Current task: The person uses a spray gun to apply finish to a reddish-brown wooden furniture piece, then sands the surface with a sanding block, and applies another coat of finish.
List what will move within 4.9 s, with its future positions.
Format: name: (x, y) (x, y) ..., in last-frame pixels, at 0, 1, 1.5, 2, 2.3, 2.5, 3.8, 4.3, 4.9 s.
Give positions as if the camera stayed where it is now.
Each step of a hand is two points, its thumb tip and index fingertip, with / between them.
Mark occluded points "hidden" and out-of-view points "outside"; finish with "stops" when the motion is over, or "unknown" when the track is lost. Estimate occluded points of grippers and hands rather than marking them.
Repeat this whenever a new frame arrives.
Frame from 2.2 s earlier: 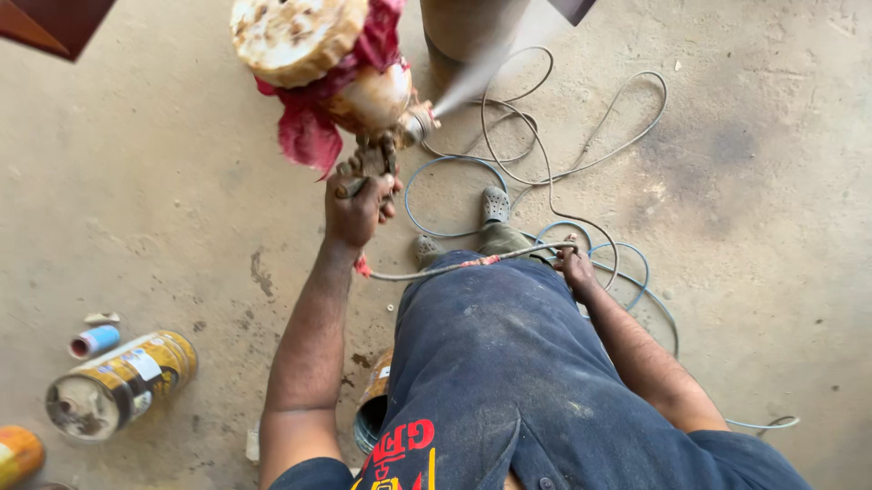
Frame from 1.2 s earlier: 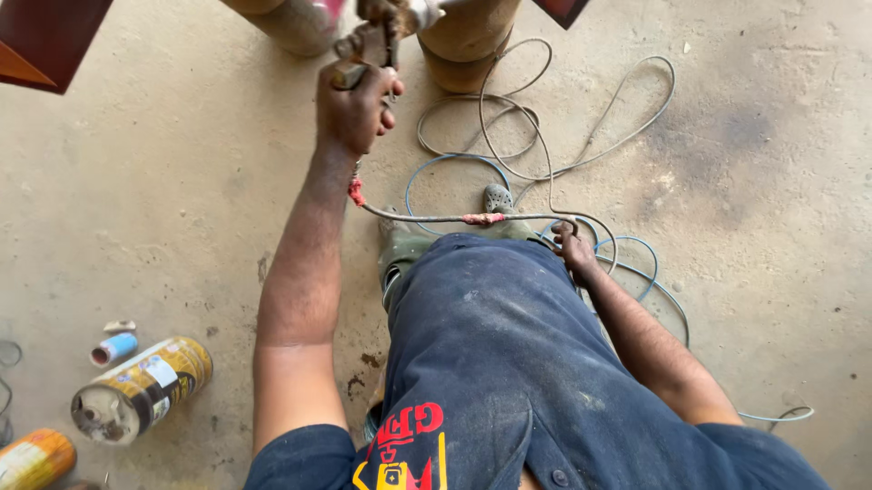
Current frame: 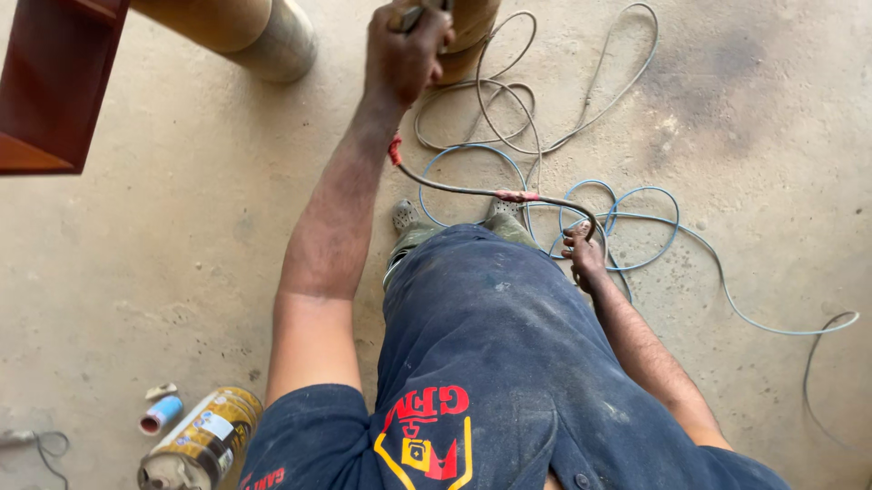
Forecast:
spray gun with white cup and red rag: (416, 14) (360, 22) (332, 6) (280, 25) (254, 36) (245, 43) outside outside outside
long grey air hose with red tape: (515, 196) (485, 215) (480, 213) (473, 219) (472, 218) (463, 232) (420, 166) (415, 165) (444, 139)
left hand: (438, 12)/(445, 33) (387, 79)/(391, 93) (377, 88)/(387, 109) (337, 105)/(353, 112) (319, 117)/(333, 121) (306, 124)/(321, 132) outside/(257, 13) outside/(243, 5) outside
right hand: (579, 215)/(562, 226) (568, 215)/(551, 221) (562, 214)/(547, 219) (562, 209)/(547, 213) (561, 203)/(548, 212) (554, 201)/(544, 209) (522, 182)/(514, 181) (503, 183)/(503, 183) (511, 186)/(511, 188)

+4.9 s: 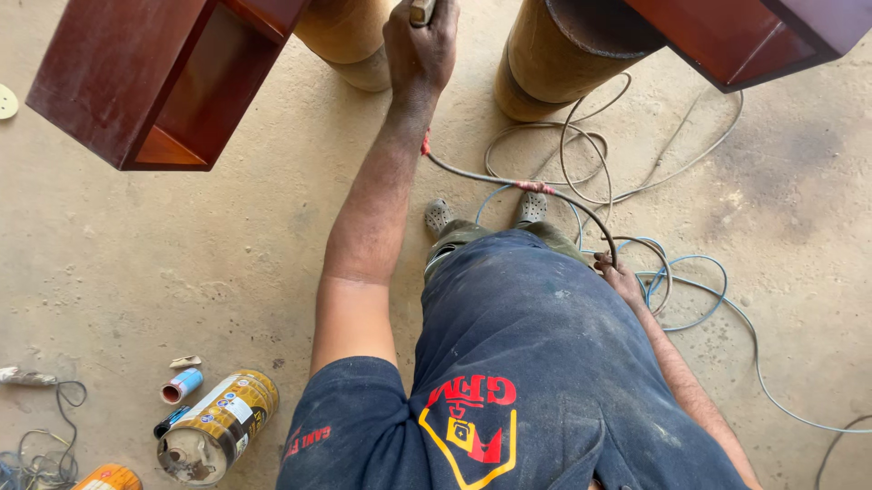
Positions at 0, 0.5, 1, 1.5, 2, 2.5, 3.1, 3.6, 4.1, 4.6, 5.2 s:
spray gun with white cup and red rag: (421, 11) (455, 4) (448, 19) (333, 35) (376, 12) outside outside outside (312, 2) (383, 42) (444, 85)
long grey air hose with red tape: (534, 186) (540, 192) (520, 212) (501, 191) (507, 180) (482, 164) (491, 161) (481, 198) (498, 173) (500, 216) (525, 231)
left hand: outside/(455, 20) outside/(487, 24) (449, 62)/(453, 81) (359, 58)/(371, 66) (385, 13)/(392, 15) outside outside (393, 69)/(392, 66) (367, 57)/(384, 67) (414, 137)/(427, 120) (467, 163)/(478, 155)
right hand: (597, 246)/(590, 245) (601, 240)/(595, 243) (593, 240)/(588, 238) (584, 239)/(577, 232) (586, 236)/(581, 229) (573, 236)/(575, 233) (583, 225)/(583, 226) (589, 231)/(588, 234) (586, 232)/(586, 232) (584, 245)/(587, 249) (589, 289)/(582, 291)

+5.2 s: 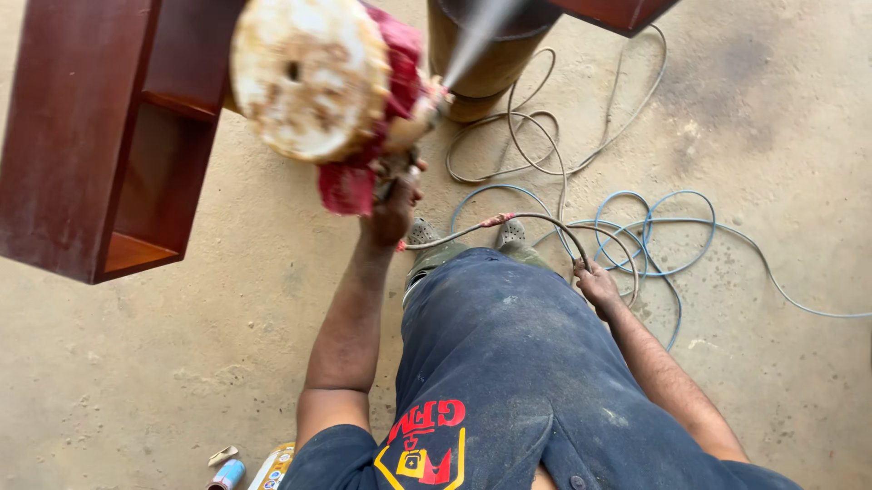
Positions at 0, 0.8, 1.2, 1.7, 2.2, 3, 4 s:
spray gun with white cup and red rag: (361, 109) (392, 136) (240, 125) (302, 132) (274, 161) (238, 118) (296, 454)
long grey air hose with red tape: (496, 220) (494, 249) (460, 236) (456, 237) (464, 179) (462, 159) (446, 239)
left hand: (409, 173)/(416, 162) (423, 201)/(425, 194) (320, 175)/(331, 176) (344, 193)/(352, 190) (344, 172)/(346, 164) (327, 137)/(330, 135) (352, 378)/(339, 373)
right hand: (572, 254)/(568, 259) (581, 266)/(579, 266) (555, 251)/(557, 255) (550, 225)/(552, 223) (558, 172)/(564, 180) (552, 161)/(552, 171) (511, 165)/(519, 163)

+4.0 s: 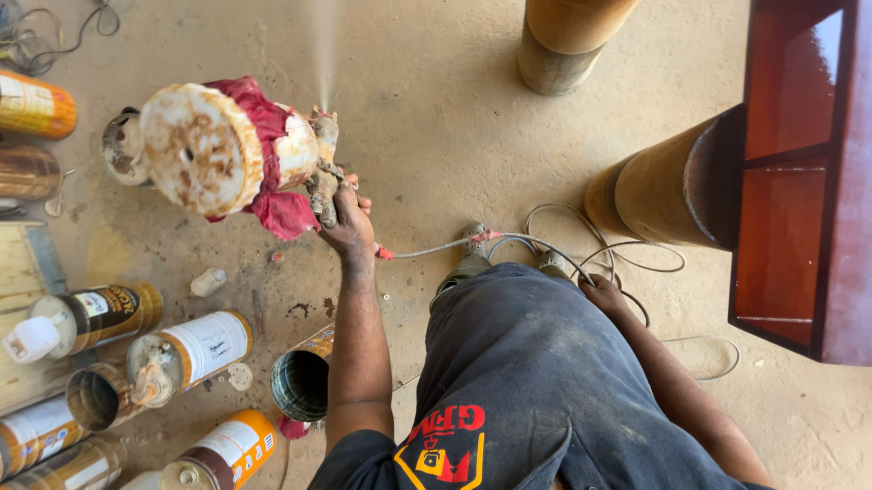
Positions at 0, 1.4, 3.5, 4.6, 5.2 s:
spray gun with white cup and red rag: (259, 157) (247, 43) (273, 10) (422, 32) (471, 23)
long grey air hose with red tape: (482, 237) (431, 104) (359, 88) (701, 113) hidden
left hand: (340, 185)/(339, 173) (328, 93)/(327, 77) (345, 74)/(351, 57) (442, 72)/(445, 72) (449, 90)/(442, 71)
right hand: (573, 275)/(576, 282) outside unknown

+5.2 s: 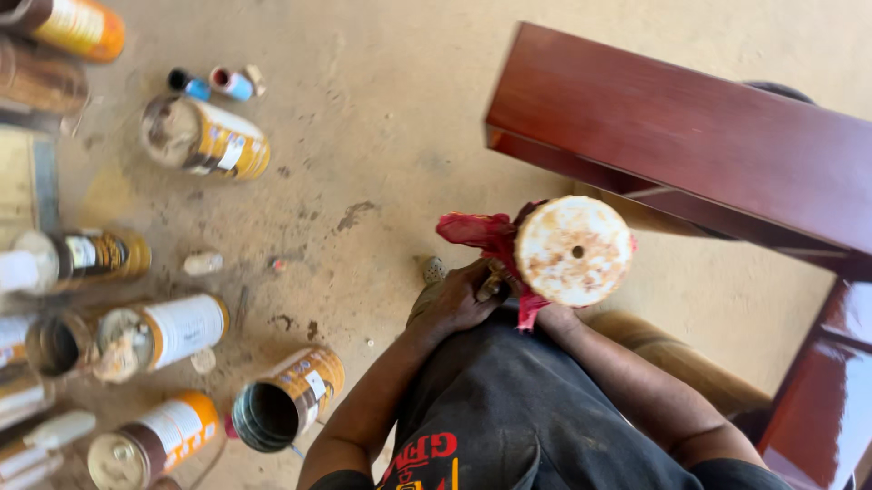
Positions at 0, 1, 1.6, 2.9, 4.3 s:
spray gun with white cup and red rag: (548, 259) (437, 199) (429, 122) outside hidden
long grey air hose with red tape: hidden (511, 358) (494, 311) (436, 28) hidden
left hand: (503, 295)/(503, 271) (338, 201)/(334, 175) (265, 117)/(265, 121) outside outside
right hand: (509, 271)/(518, 218) (411, 189)/(435, 165) (417, 114)/(448, 113) outside unknown

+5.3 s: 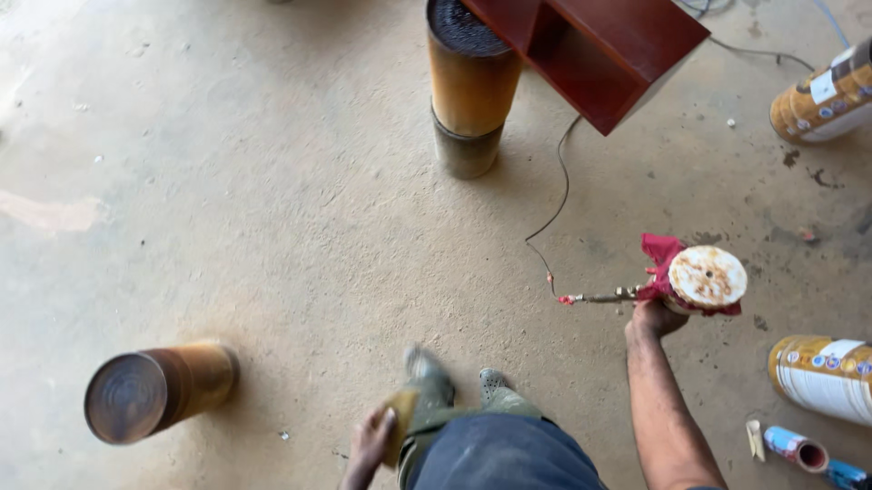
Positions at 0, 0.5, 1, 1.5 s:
spray gun with white cup and red rag: (684, 283) (727, 219) (719, 147) (703, 114)
long grey air hose with red tape: (550, 280) (552, 192) (564, 137) (612, 18)
yellow folded sandpaper piece: (398, 425) (400, 133) outside outside
left hand: (396, 407)/(393, 401) (396, 126)/(396, 122) outside (500, 11)/outside
right hand: (670, 271)/(677, 263) (712, 197)/(721, 198) (727, 136)/(743, 129) (636, 106)/(642, 99)

